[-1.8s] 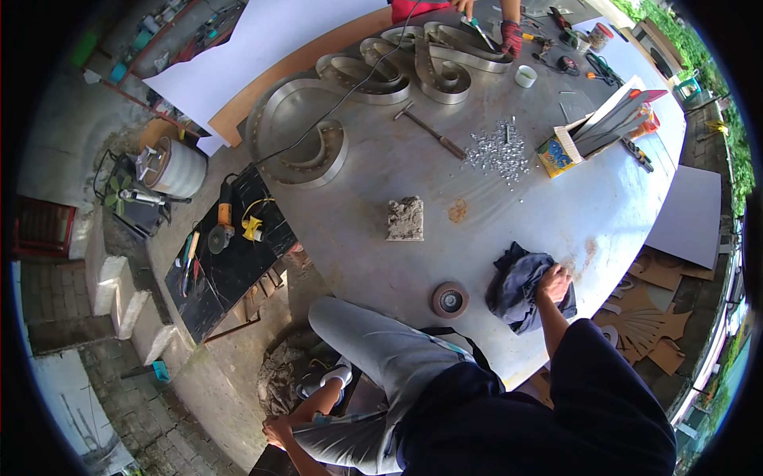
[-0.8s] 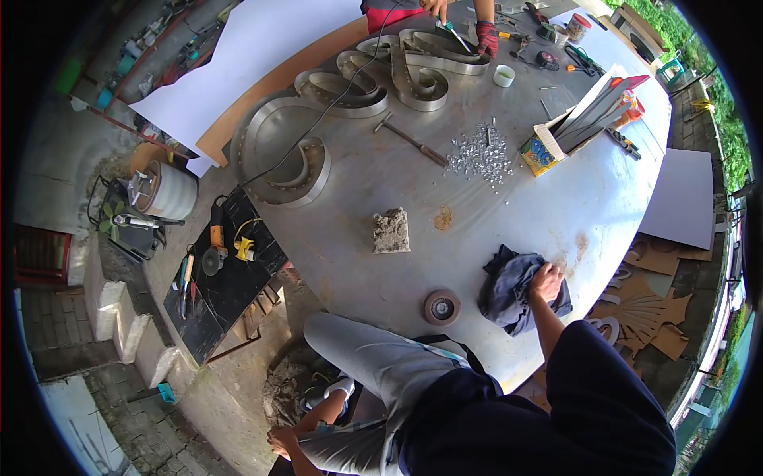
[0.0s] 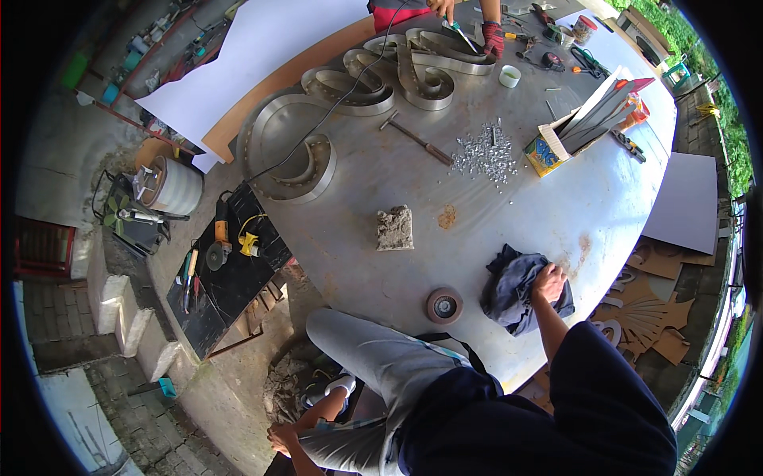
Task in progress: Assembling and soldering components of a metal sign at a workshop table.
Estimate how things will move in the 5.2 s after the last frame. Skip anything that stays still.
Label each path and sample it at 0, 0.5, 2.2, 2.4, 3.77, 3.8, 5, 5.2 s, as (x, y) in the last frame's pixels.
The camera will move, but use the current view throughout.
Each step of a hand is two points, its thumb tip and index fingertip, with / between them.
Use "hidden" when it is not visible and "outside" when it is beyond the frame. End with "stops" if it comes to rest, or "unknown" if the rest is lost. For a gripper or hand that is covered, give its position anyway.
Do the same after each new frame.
left hand: (281, 426)/(279, 427) (282, 426)/(279, 426) (299, 253)/(272, 228) (305, 234)/(281, 203) (352, 352)/(328, 349) (356, 351)/(328, 350) (361, 366)/(336, 367) (363, 388)/(349, 382)

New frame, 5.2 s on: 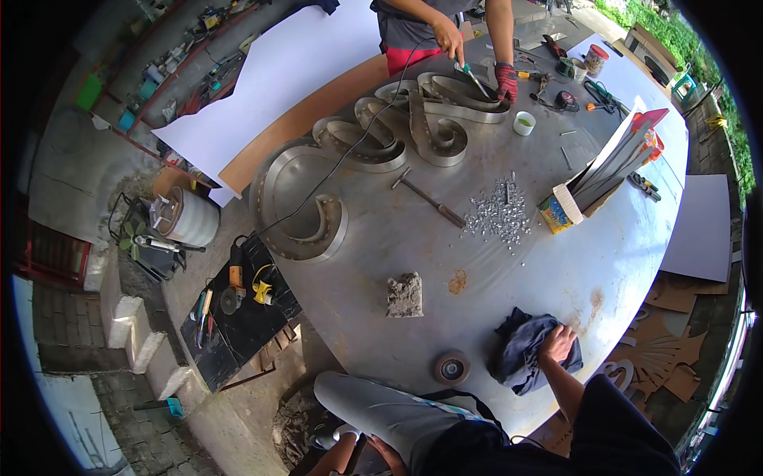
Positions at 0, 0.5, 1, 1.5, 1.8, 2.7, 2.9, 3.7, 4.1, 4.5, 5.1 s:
left hand: (367, 441)/(355, 432) (370, 434)/(372, 421) stops

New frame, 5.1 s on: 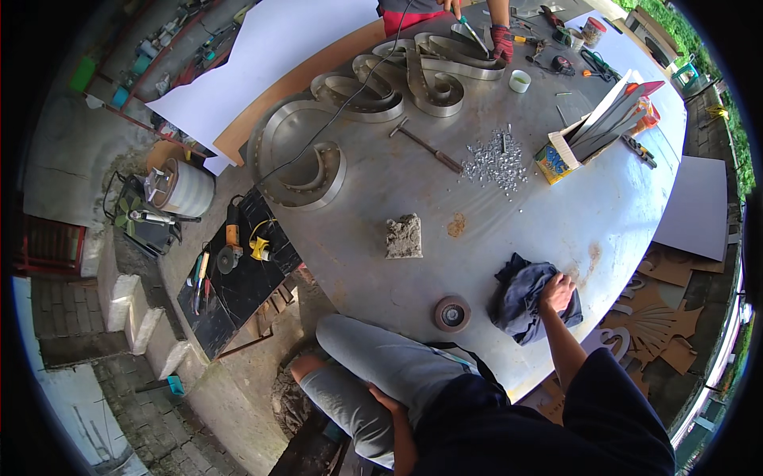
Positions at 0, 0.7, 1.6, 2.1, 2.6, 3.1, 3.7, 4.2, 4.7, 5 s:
green-handled soldering iron: (467, 26) (467, 26) (467, 26) (467, 26) (467, 26) (460, 69) (404, 166) (378, 210) (394, 246) (395, 246)
left hand: (368, 385)/(371, 373) (366, 383)/(372, 370) (361, 97)/(363, 101) (369, 83)/(374, 100) (378, 83)/(375, 101) (387, 105)/(380, 110) (348, 182)/(350, 190) (329, 220)/(335, 222) (351, 252)/(354, 253) (357, 249)/(360, 251)

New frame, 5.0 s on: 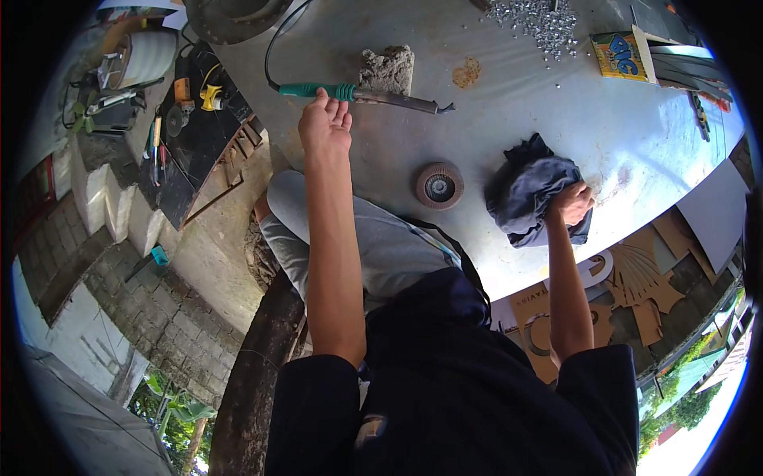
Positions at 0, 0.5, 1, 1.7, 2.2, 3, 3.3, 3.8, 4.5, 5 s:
green-handled soldering iron: (359, 94) (346, 94) (346, 99) (322, 99) (330, 90) (320, 94) (316, 96) stops
abrasive flap disc with yellow and black label: (439, 186) (439, 186) (439, 186) (439, 186) (439, 199) (510, 138) (520, 123) (502, 77) (503, 66) (504, 67)

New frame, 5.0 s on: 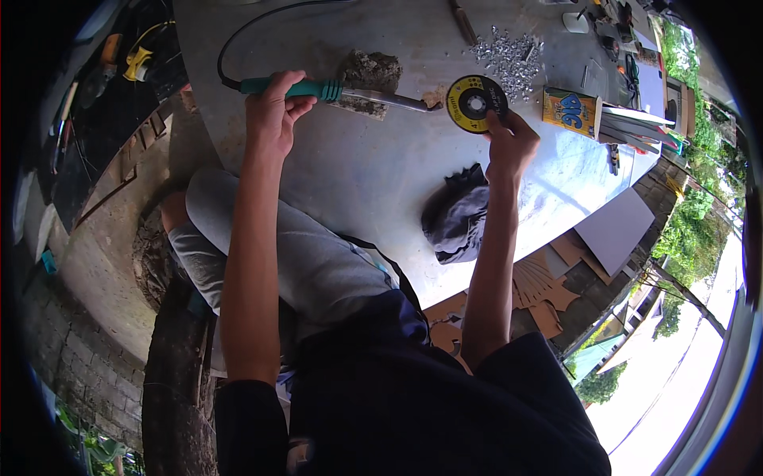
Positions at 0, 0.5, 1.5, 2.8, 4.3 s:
abrasive flap disc with yellow and black label: (476, 104) (476, 103) (494, 120) (469, 123) (409, 193)
left hand: (298, 71)/(299, 76) (297, 73)/(297, 78) (299, 99)/(291, 85) (296, 114)/(287, 93) (302, 58)/(295, 63)
right hand: (490, 113)/(495, 109) (491, 114)/(495, 109) (510, 131)/(509, 128) (483, 133)/(481, 129) (413, 203)/(431, 188)

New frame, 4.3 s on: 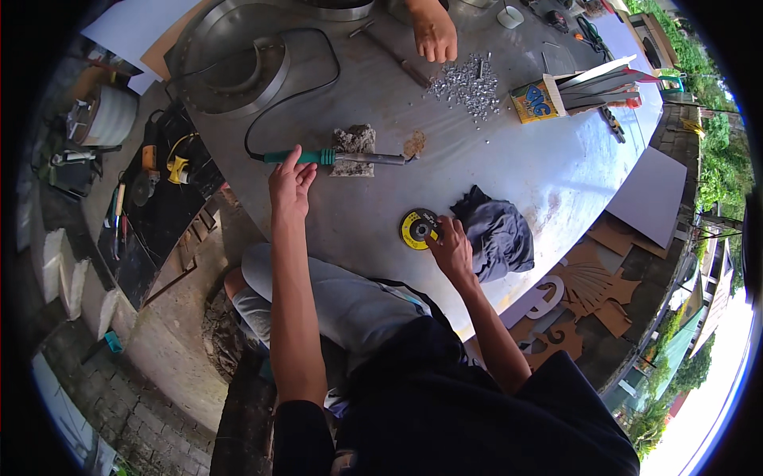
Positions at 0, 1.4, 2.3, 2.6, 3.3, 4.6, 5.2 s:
left hand: (300, 147)/(298, 151) (310, 337)/(281, 279) (381, 438)/(386, 407) (384, 446)/(392, 410) (391, 462)/(413, 441) outside/(394, 469) (355, 475)/(347, 456)
right hand: (431, 237)/(442, 220) (297, 262)/(314, 282) (353, 407)/(365, 402) (367, 428)/(361, 424) (379, 446)/(375, 435) (362, 466)/(366, 451) (328, 448)/(305, 435)

